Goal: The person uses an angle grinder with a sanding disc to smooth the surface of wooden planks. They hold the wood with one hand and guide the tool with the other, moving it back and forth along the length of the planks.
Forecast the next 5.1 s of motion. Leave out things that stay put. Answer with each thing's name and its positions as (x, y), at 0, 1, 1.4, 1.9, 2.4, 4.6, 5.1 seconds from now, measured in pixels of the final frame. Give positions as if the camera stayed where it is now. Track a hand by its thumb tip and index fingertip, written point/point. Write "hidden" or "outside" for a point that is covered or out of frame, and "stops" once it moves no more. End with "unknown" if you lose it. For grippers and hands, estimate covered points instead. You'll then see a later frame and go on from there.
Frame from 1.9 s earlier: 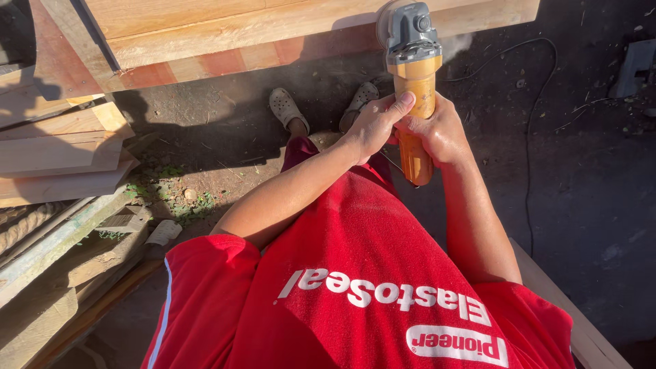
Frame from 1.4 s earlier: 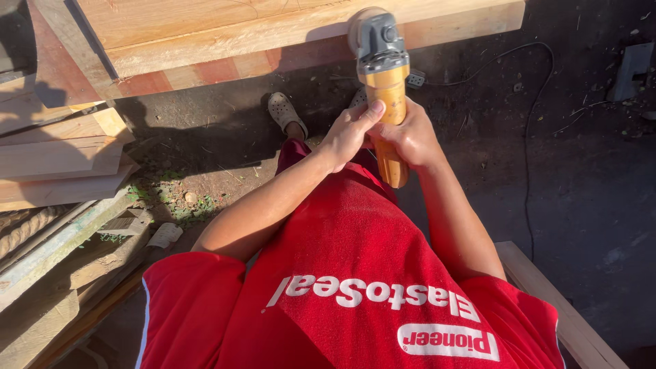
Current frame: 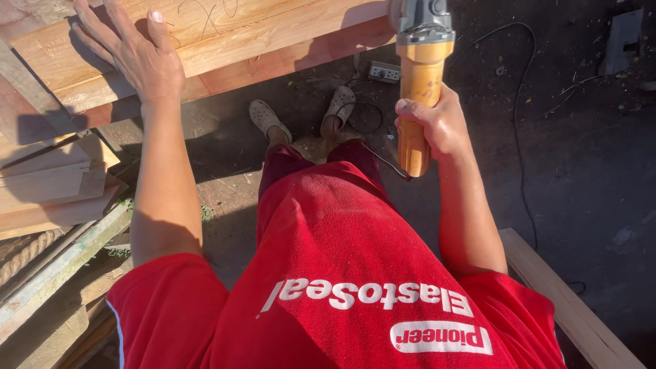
yellow and grey angle grinder: (421, 78) (442, 67) (354, 84) (381, 92) (370, 84) (133, 143) (169, 139)
right hand: (396, 107)/(402, 91) (413, 99)/(420, 88) (350, 127)/(356, 102) (373, 118)/(379, 99) (360, 118)/(362, 107) (130, 175)/(144, 154) (160, 164)/(174, 149)

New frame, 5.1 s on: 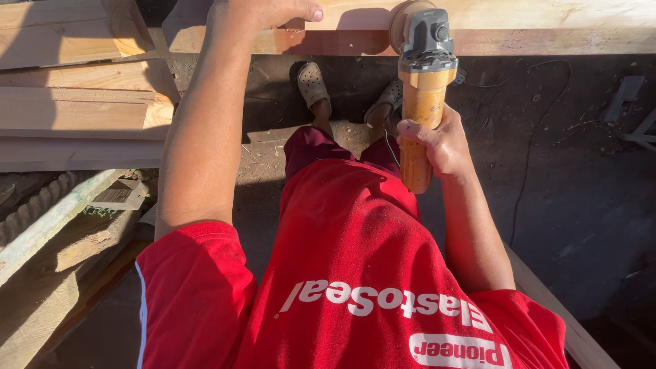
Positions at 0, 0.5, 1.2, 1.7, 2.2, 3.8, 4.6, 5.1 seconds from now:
yellow and grey angle grinder: (423, 99) (395, 103) (439, 105) (376, 98) (357, 95) (423, 95) (406, 99) (426, 97)
left hand: (315, 12)/(291, 1) (301, 5)/outside unknown
right hand: (402, 126)/(406, 110) (380, 129)/(384, 110) (420, 130)/(418, 116) (361, 131)/(365, 113) (348, 132)/(353, 105) (406, 125)/(410, 108) (391, 133)/(392, 114) (408, 126)/(410, 106)

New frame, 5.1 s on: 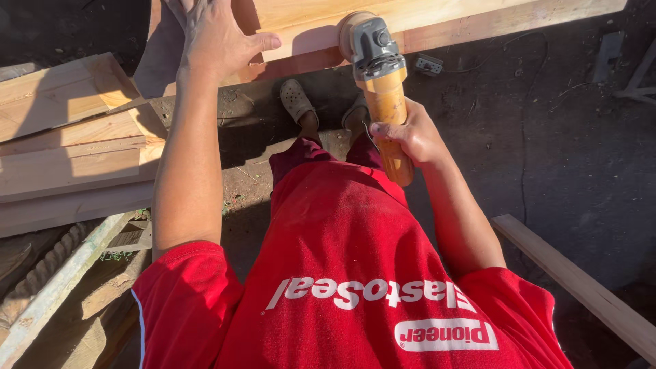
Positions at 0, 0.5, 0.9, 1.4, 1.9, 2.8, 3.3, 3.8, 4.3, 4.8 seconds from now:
yellow and grey angle grinder: (385, 97) (457, 90) (469, 75) (460, 77) (575, 51) (567, 52) (519, 65) (640, 38) (567, 60) (593, 49)
left hand: (272, 39)/outside (285, 56)/outside (329, 32)/outside (313, 32)/outside (331, 39)/outside (324, 48)/outside (325, 47)/outside (320, 53)/outside (323, 45)/(260, 0) (315, 27)/outside
right hand: (373, 128)/(374, 108) (442, 114)/(438, 101) (463, 106)/(457, 84) (462, 112)/(457, 87) (559, 77)/(552, 66) (550, 78)/(546, 65) (514, 97)/(511, 77) (621, 57)/(612, 51) (565, 86)/(558, 69) (579, 78)/(568, 66)

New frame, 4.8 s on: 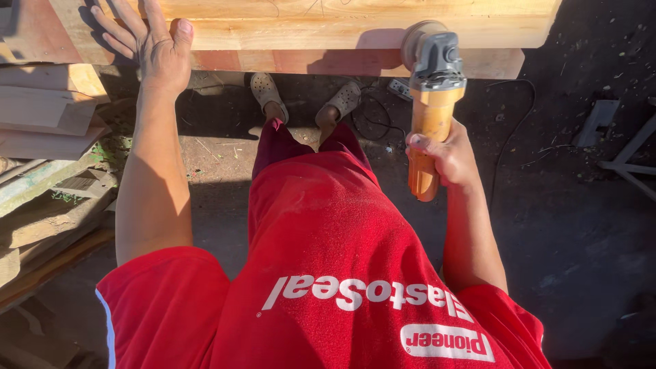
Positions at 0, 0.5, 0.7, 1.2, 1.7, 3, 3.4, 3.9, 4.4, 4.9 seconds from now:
yellow and grey angle grinder: (433, 112) (412, 113) (360, 110) (155, 99) (266, 99) (351, 102) (441, 103) (337, 94) (487, 99) (468, 107)
left hand: (184, 28)/outside (206, 43)/(162, 11) (291, 123)/(273, 95) (153, 114)/(189, 103) (260, 111)/(289, 106) (347, 112)/(369, 110) (441, 112)/(447, 114) (337, 108)/(357, 107) (491, 107)/(490, 116) (474, 116)/(474, 118)
right hand: (412, 138)/(415, 123) (389, 141)/(390, 125) (344, 141)/(346, 124) (161, 138)/(171, 110) (256, 137)/(265, 105) (340, 136)/(343, 106) (426, 133)/(425, 111) (340, 133)/(348, 108) (482, 133)/(475, 106) (462, 137)/(463, 109)

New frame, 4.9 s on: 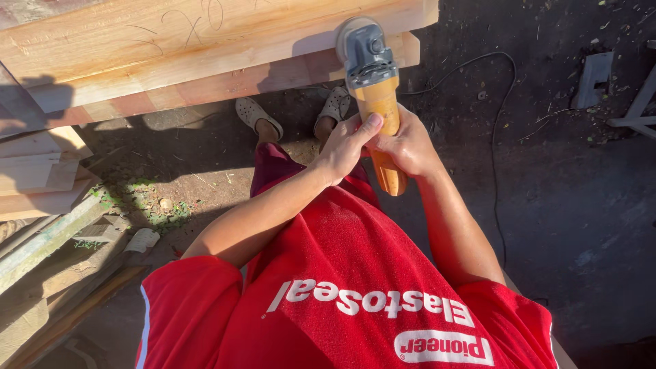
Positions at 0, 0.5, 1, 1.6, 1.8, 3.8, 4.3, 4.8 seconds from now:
yellow and grey angle grinder: (376, 105) (380, 98) (183, 127) (197, 126) (155, 133) (113, 105) (95, 128) (116, 112)
left hand: (379, 114)/(394, 114) (380, 109)/(394, 111) (177, 139)/(215, 126) (190, 140)/(225, 130) (149, 146)/(185, 132) (51, 52)/(66, 55) (95, 68)/(106, 62) (98, 60)/(112, 60)
right hand: (373, 137)/(374, 107) (372, 132)/(368, 113) (180, 162)/(183, 136) (185, 161)/(193, 133) (151, 169)/(158, 142) (113, 138)/(130, 117) (91, 155)/(115, 138) (112, 139)/(135, 125)

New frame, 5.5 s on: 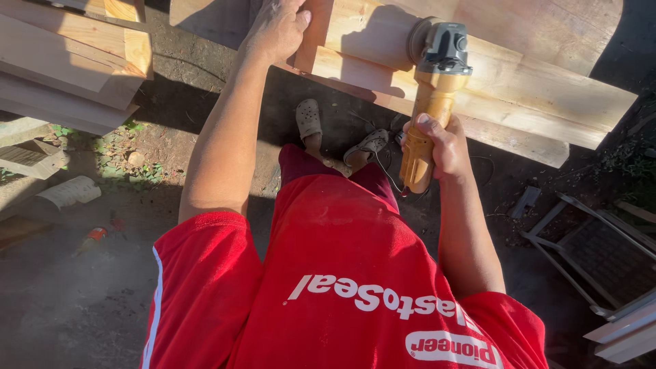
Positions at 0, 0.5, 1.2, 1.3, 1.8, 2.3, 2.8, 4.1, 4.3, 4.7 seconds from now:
yellow and grey angle grinder: (434, 100) (409, 76) (483, 111) (433, 90) (409, 73) (494, 110) (435, 121) (418, 114) (367, 96) (477, 123)
left hand: (308, 11)/outside (321, 22)/outside (318, 17)/outside (297, 13)/outside (334, 15)/outside (343, 36)/outside (334, 15)/outside unknown
right hand: (423, 118)/(416, 114) (397, 95)/(397, 92) (470, 117)/(458, 117) (422, 105)/(415, 103) (395, 91)/(395, 88) (484, 121)/(477, 120) (422, 139)/(419, 132) (400, 128)/(396, 124) (362, 117)/(361, 111) (472, 127)/(460, 122)

